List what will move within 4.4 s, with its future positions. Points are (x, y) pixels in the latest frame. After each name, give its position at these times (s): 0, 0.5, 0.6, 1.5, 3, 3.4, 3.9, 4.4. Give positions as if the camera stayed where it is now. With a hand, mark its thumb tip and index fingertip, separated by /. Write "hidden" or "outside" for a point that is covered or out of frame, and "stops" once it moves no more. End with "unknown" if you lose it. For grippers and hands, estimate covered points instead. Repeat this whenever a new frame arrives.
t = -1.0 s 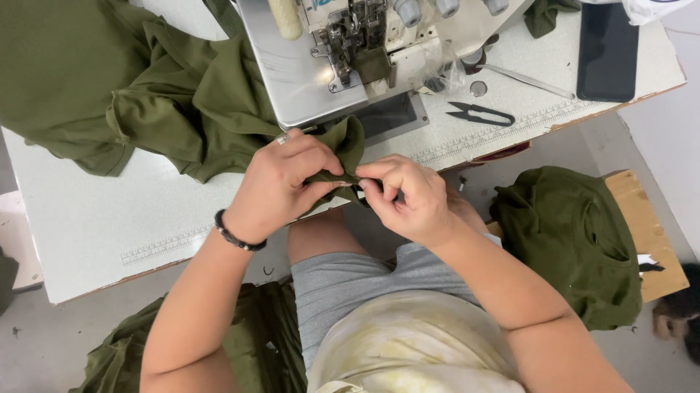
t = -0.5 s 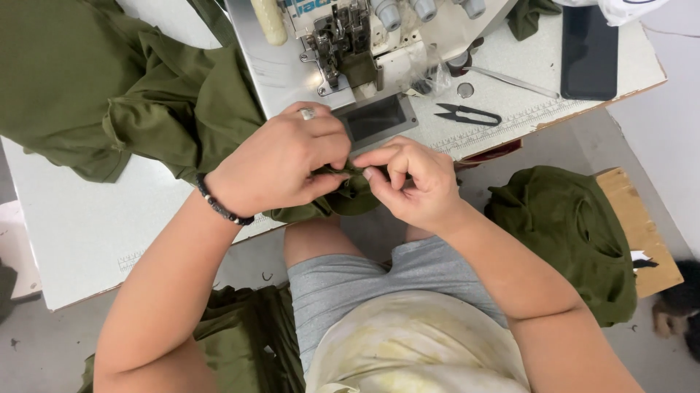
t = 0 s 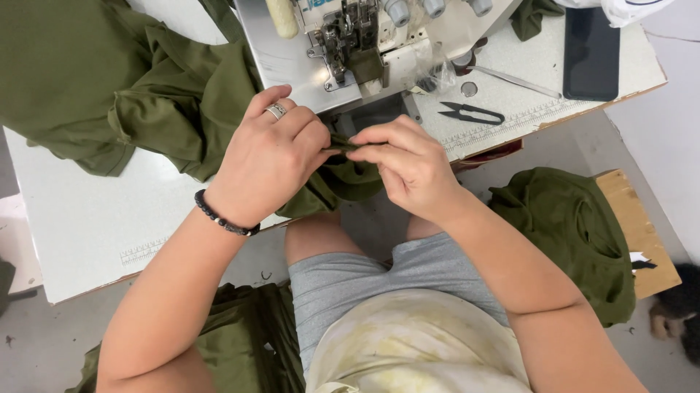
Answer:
olive green garment: (208, 109) (208, 106) (210, 99) (211, 101) (191, 88) (217, 97) (225, 100) (229, 98)
left hand: (333, 142)/(315, 143) (317, 93)/(315, 91) (315, 77)/(313, 76) (303, 49)/(287, 52) (307, 86)/(308, 85) (323, 135)/(319, 114) (346, 146)/(342, 147) (355, 136)/(354, 134)
right hand: (380, 145)/(352, 155) (365, 112)/(345, 106) (357, 106)/(340, 94) (343, 97)/(366, 89) (324, 105)/(332, 106) (344, 138)/(357, 124) (347, 127)/(342, 119) (354, 117)/(353, 128)

